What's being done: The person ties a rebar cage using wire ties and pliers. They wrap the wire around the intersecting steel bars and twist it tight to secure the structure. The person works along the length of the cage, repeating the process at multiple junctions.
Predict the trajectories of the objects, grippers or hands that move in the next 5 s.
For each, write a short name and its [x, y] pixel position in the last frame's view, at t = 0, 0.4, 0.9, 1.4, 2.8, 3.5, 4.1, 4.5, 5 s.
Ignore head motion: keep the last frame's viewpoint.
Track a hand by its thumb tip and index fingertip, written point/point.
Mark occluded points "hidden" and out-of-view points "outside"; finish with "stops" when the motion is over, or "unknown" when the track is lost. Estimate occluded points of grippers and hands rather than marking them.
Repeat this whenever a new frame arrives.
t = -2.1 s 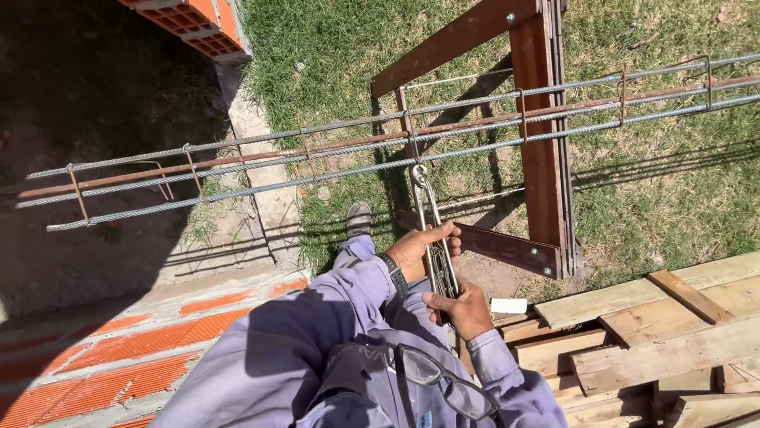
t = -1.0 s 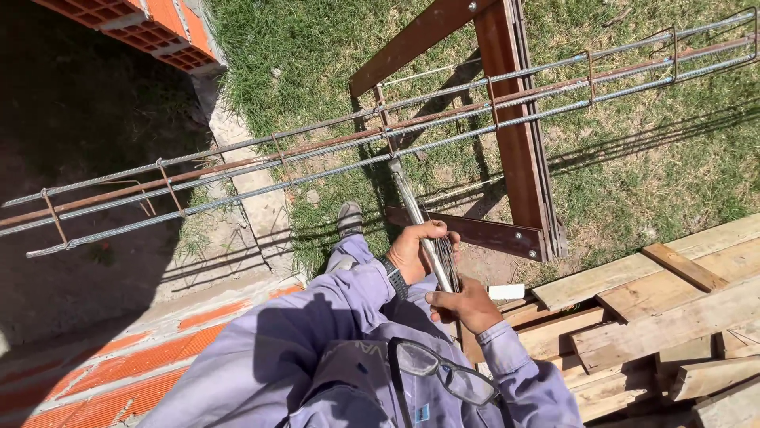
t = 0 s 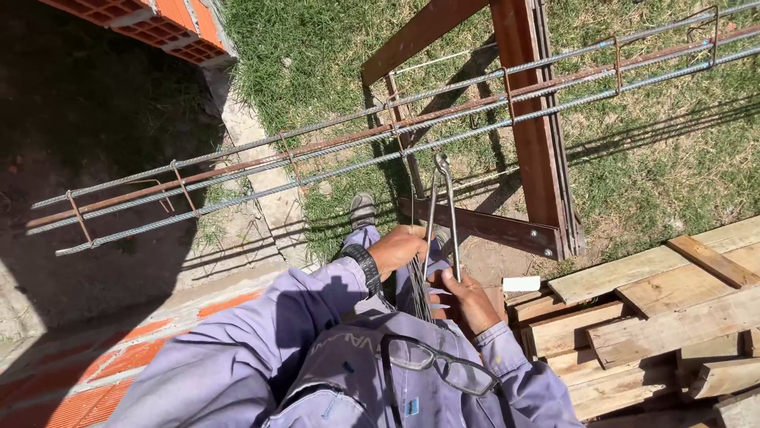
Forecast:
long steel pliers: [442, 220] [470, 222] [448, 240] [435, 222] [426, 219] [478, 240] [587, 225] [612, 186] [658, 182]
bundle of tie wire: [417, 276] [397, 269] [430, 267] [423, 263] [434, 238] [465, 290] [557, 270] [620, 256] [622, 281]
left hand: [428, 258]/[435, 234] [412, 250]/[423, 234] [426, 210]/[428, 216] [422, 204]/[423, 220] [444, 206]/[430, 204] [502, 237]/[489, 238] [598, 239]/[571, 233] [636, 204]/[620, 199] [661, 233]/[646, 224]
right hand: [442, 270]/[437, 282] [459, 273]/[444, 269] [453, 266]/[451, 259] [446, 254]/[440, 245] [428, 268]/[436, 281] [468, 264]/[474, 273] [598, 273]/[580, 279] [637, 234]/[619, 228] [669, 239]/[685, 256]

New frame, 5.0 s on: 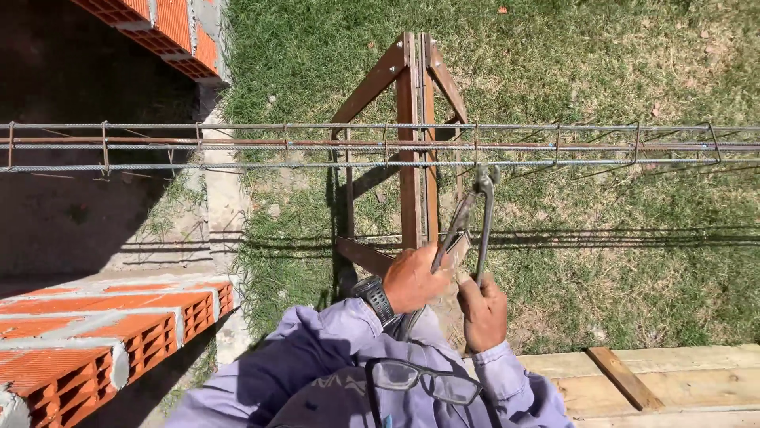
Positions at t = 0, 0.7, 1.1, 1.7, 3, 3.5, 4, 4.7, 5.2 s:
long steel pliers: [470, 232] [598, 245] [500, 249] [504, 229] [490, 158] stops
bundle of tie wire: [416, 303] [378, 280] [426, 284] [431, 263] [374, 205] [366, 214] [367, 214] [368, 206] [365, 203]
left hand: [450, 267]/[447, 261] [385, 274]/[405, 275] [428, 289]/[447, 284] [428, 269]/[437, 257] [374, 198]/[377, 188] [368, 208]/[369, 202] [368, 213]/[374, 205] [377, 178]/[380, 171] [377, 177]/[381, 169]
right hand: [464, 279]/[473, 296] [582, 226]/[576, 248] [481, 224]/[475, 230] [482, 201]/[475, 210] [394, 150]/[401, 152] [383, 153]/[387, 158] [385, 155]/[389, 160] [394, 161]/[395, 155] [395, 161]/[394, 157]

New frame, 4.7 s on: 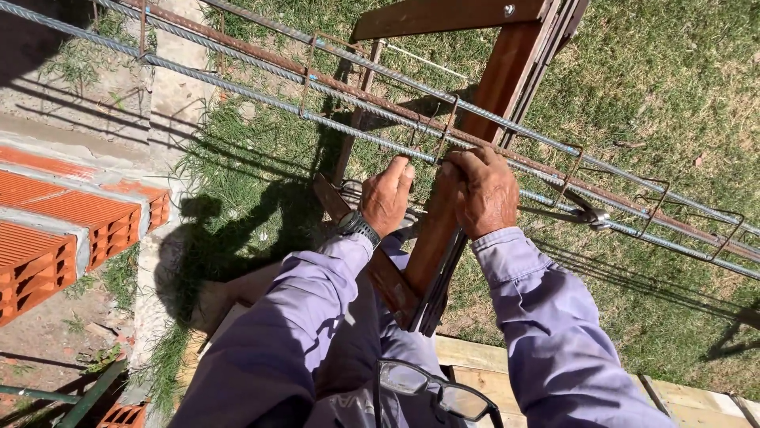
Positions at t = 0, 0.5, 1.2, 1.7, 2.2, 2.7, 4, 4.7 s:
left hand: [407, 169]/[413, 156] [409, 170]/[416, 157] [424, 169]/[429, 159] [416, 174]/[422, 168] [413, 178]/[414, 175] [432, 169]/[416, 174] [423, 175]/[419, 178] [422, 181]/[418, 186]
right hand: [447, 166]/[450, 156] [445, 164]/[447, 156] [444, 162]/[444, 155] [458, 159]/[449, 165] [446, 196]/[453, 174] [439, 172]/[456, 166] [441, 149]/[444, 148] [439, 161]/[436, 171]

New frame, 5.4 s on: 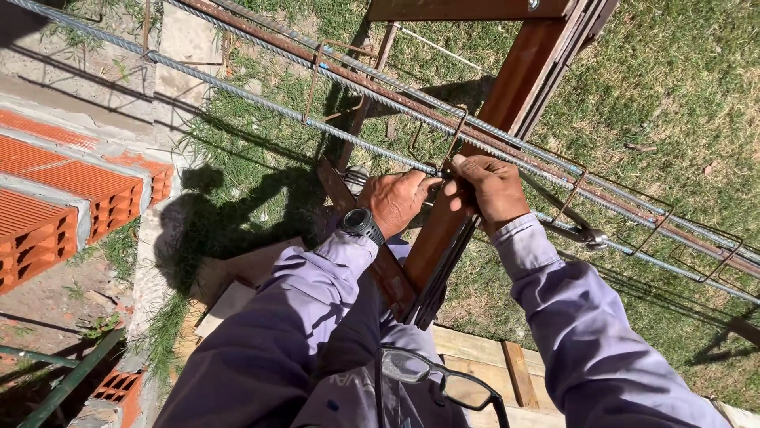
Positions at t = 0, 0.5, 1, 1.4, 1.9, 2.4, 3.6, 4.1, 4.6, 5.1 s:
long steel pliers: [563, 219] [563, 219] [563, 219] [563, 219] [563, 219] [563, 219] [579, 223] outside [428, 288] [417, 266]
bundle of tie wire: [380, 190] [383, 191] [382, 193] [379, 200] [403, 205] [428, 210] [368, 235] [375, 238] [381, 237] [384, 240]
left hand: [433, 177]/[421, 185] [434, 182]/[416, 187] [412, 193]/[416, 184] [418, 208]/[409, 181] [442, 199]/[428, 179] [440, 198]/[449, 200] [422, 191]/[422, 175] [422, 198]/[429, 188] [422, 196]/[424, 194] [423, 199]/[418, 197]
right hand: [454, 158]/[452, 171] [429, 174]/[437, 180] [429, 169]/[441, 173] [425, 168]/[440, 172] [428, 162]/[431, 165] [436, 165]/[426, 160] [570, 231]/[589, 224] [678, 341]/[673, 340] [426, 303]/[430, 288] [425, 280]/[418, 270]

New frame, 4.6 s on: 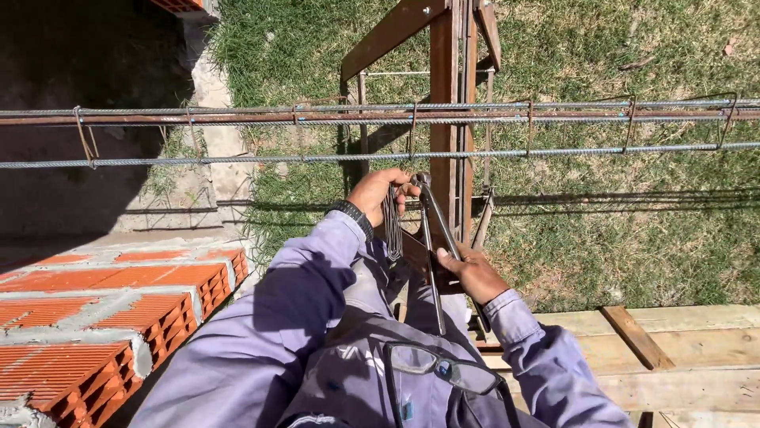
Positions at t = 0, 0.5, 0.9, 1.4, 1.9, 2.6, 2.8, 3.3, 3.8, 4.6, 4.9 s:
long steel pliers: [439, 244] [430, 234] [431, 234] [431, 225] [425, 230] [408, 230] [412, 228] [418, 233] [462, 250] [740, 155] [646, 151]
bundle of tie wire: [392, 222] [393, 222] [391, 219] [417, 216] [420, 224] [411, 222] [409, 221] [425, 244] [459, 249] [510, 246] [533, 249]
left hand: [408, 179]/[411, 177] [408, 179]/[404, 179] [407, 177]/[402, 178] [459, 203]/[418, 211] [453, 210]/[443, 218] [432, 231]/[415, 229] [434, 225]/[429, 235] [443, 211]/[434, 225] [433, 190]/[483, 223] [519, 222]/[520, 233] [544, 220]/[537, 230]
right hand: [438, 253]/[447, 248] [439, 242]/[436, 240] [434, 253]/[434, 268] [435, 282]/[450, 267] [410, 296]/[415, 293] [394, 286]/[400, 293] [393, 287]/[403, 294] [401, 294]/[421, 290] [466, 312]/[452, 299] outside/[756, 131] [703, 139]/[717, 137]

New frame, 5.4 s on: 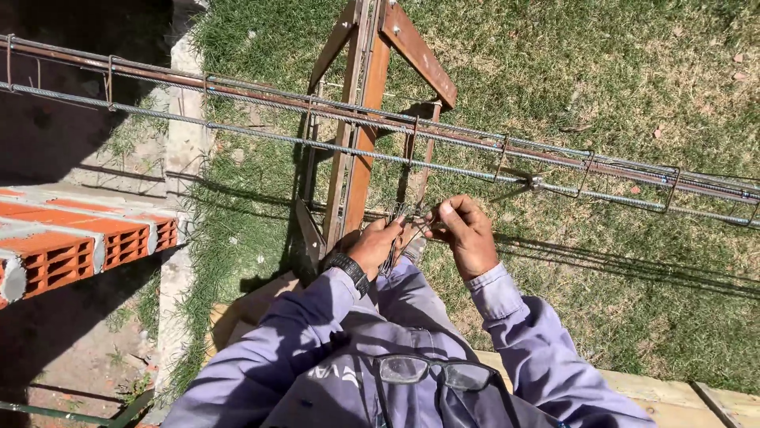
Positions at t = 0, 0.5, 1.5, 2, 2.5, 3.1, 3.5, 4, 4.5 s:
bundle of tie wire: [398, 240] [410, 257] [391, 218] [390, 213] [388, 191] [391, 180] [394, 181] stops
left hand: [405, 217]/[401, 230] [445, 251]/[461, 259] [391, 219]/[398, 216] [383, 206]/[387, 201] [384, 183]/[387, 166] [390, 168]/[394, 164] [390, 172]/[396, 166] stops
right hand: [444, 205]/[442, 210] [520, 182]/[517, 185] [400, 166]/[405, 168] [391, 149]/[397, 153] [387, 150]/[398, 155] [387, 149]/[401, 152] [386, 149]/[400, 146] [394, 131]/[402, 135] [401, 138]/[401, 140]

